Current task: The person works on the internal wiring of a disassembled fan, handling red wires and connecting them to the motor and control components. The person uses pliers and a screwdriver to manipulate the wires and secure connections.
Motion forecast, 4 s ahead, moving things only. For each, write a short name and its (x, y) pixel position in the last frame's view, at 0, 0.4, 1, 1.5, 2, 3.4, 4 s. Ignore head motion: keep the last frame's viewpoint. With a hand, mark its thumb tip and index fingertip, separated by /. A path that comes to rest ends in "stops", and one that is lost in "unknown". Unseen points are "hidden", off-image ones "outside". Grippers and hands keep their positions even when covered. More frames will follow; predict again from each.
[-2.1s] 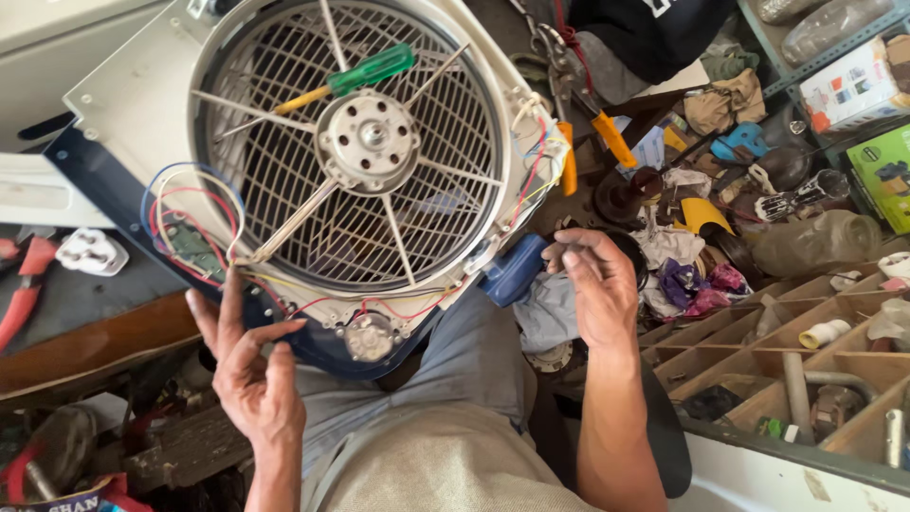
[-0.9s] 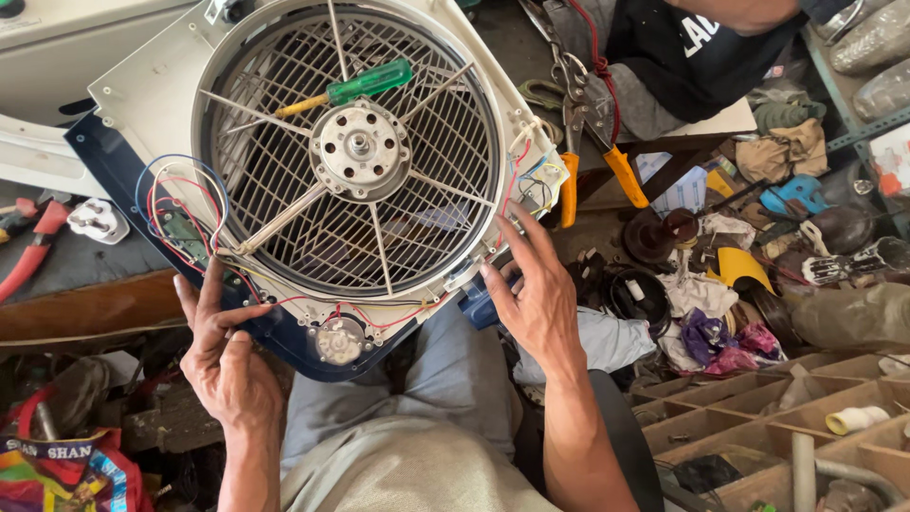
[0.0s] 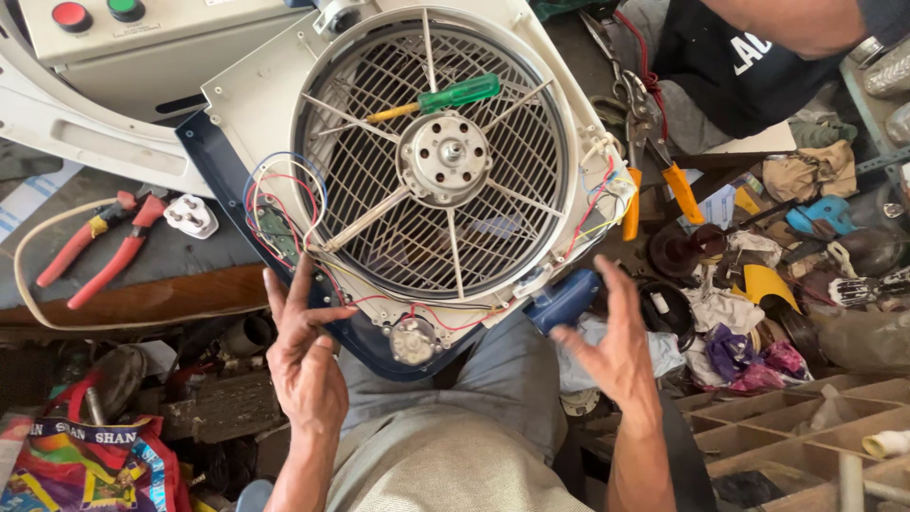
left hand: (329, 334)/(349, 313) (307, 357)/(340, 329) (290, 357)/(326, 330) (287, 359)/(320, 331) (282, 356)/(291, 320) (286, 361)/(300, 332) (279, 363)/(299, 333)
right hand: (552, 330)/(601, 254) (545, 331)/(583, 253) (535, 331)/(575, 255) (560, 313)/(604, 262) (386, 308)/(374, 272) (304, 267)/(308, 261) (308, 281)/(299, 261)

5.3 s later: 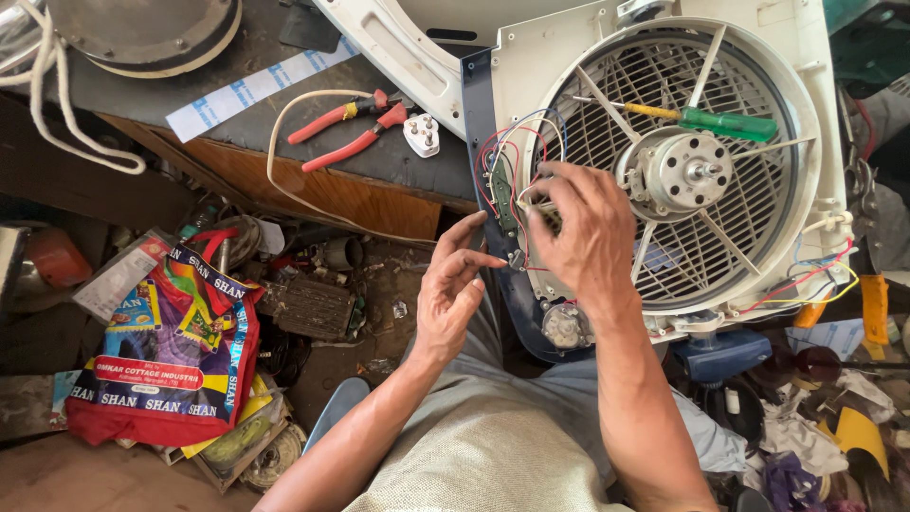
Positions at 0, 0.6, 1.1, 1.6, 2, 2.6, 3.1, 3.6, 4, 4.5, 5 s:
long red test lead wire: (867, 128) (867, 128) (867, 128) (867, 128) (867, 128) (867, 128) (867, 128) (867, 128) (867, 128) (867, 128) outside
left hand: (480, 285)/(498, 267) (479, 287)/(498, 268) (482, 284)/(500, 268) (463, 269)/(478, 256) (445, 263)/(459, 254) (443, 289)/(457, 288) (456, 304)/(467, 304) (450, 310)/(461, 308) (463, 328)/(468, 317) (462, 343)/(451, 326) (518, 351)/(500, 323)
right hand: (531, 209)/(537, 189) (507, 159)/(516, 155) (531, 178)/(535, 150) (693, 295)/(703, 280) (837, 399)/(852, 391) (888, 454)/(905, 447) outside outside (776, 404)/(773, 394) (784, 411)/(788, 404) (835, 318)/(861, 312)

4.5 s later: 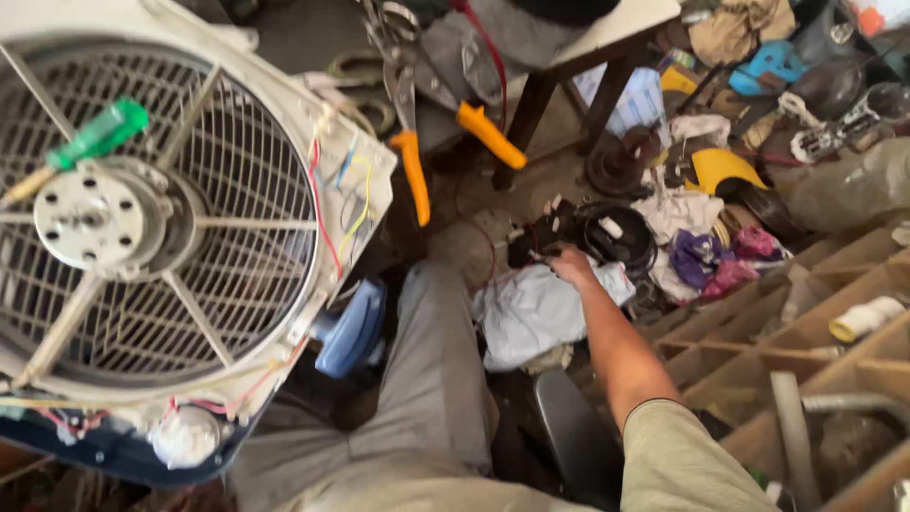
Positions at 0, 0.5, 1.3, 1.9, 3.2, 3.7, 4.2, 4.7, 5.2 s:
long red test lead wire: (486, 50) (488, 52) (466, 210) (431, 245) (498, 368) (539, 144) (523, 190) (596, 349) (656, 399)
left hand: (220, 466)/(212, 455) (275, 422)/(251, 407) (445, 294)/(400, 238) (456, 302)/(463, 274) (439, 337)/(395, 292) (551, 340)/(542, 268) (615, 252)/(633, 249) (571, 450)/(581, 420) outside/(558, 470)
right hand: (526, 247)/(530, 235) (487, 145)/(504, 120) (489, 148)/(479, 149) (420, 304)/(412, 298) (727, 250)/(691, 235) (703, 248)/(659, 237) (673, 275)/(626, 270) (673, 315)/(612, 286) (730, 255)/(701, 226)

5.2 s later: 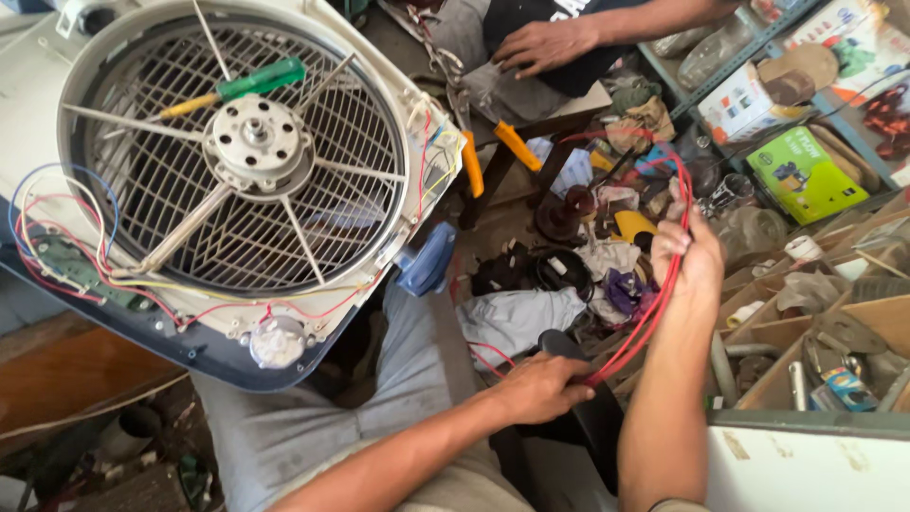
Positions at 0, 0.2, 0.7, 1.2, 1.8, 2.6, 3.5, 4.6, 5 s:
long red test lead wire: (668, 284) (667, 222) (542, 158) (540, 218) (363, 343) (306, 384) (334, 404) (353, 376) (365, 367)
left hand: (591, 391)/(593, 366) (599, 328)/(578, 277) (548, 180)/(571, 176) (537, 323)/(553, 323) (341, 368)/(339, 311) (267, 423)/(268, 388) (13, 466)/outside (17, 420)/outside (13, 412)/outside
right hand: (699, 202)/(677, 185) (671, 229)/(659, 202) (542, 324)/(525, 328) (566, 252)/(556, 219) (401, 382)/(396, 356) (327, 407)/(326, 376) unknown

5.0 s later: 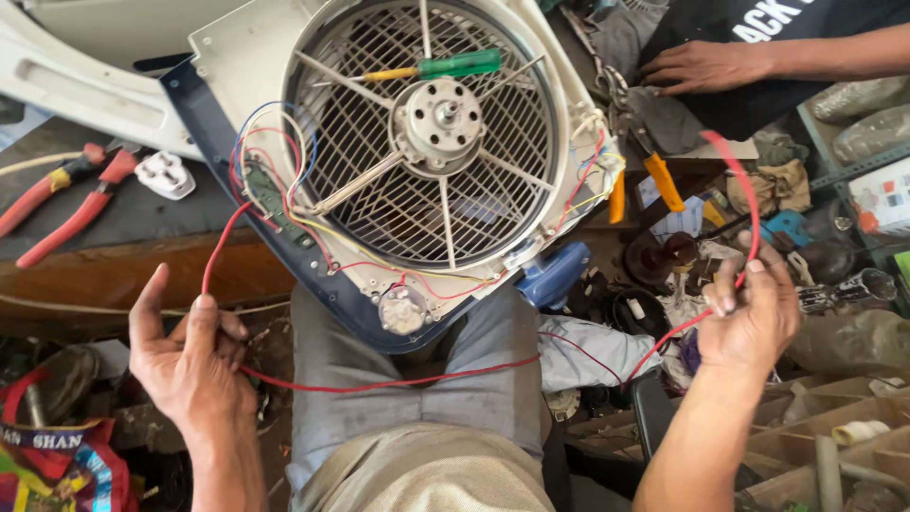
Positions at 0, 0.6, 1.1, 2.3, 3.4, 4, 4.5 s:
long red test lead wire: (498, 368) (491, 372) (490, 371) (483, 375) (485, 376) (488, 376) (479, 373)
right hand: (757, 263)/(750, 245) (709, 254)/(700, 243) (702, 249)/(691, 239) (691, 242)/(686, 235) (688, 237)/(682, 238) (681, 239)/(675, 237) (691, 244)/(684, 239)

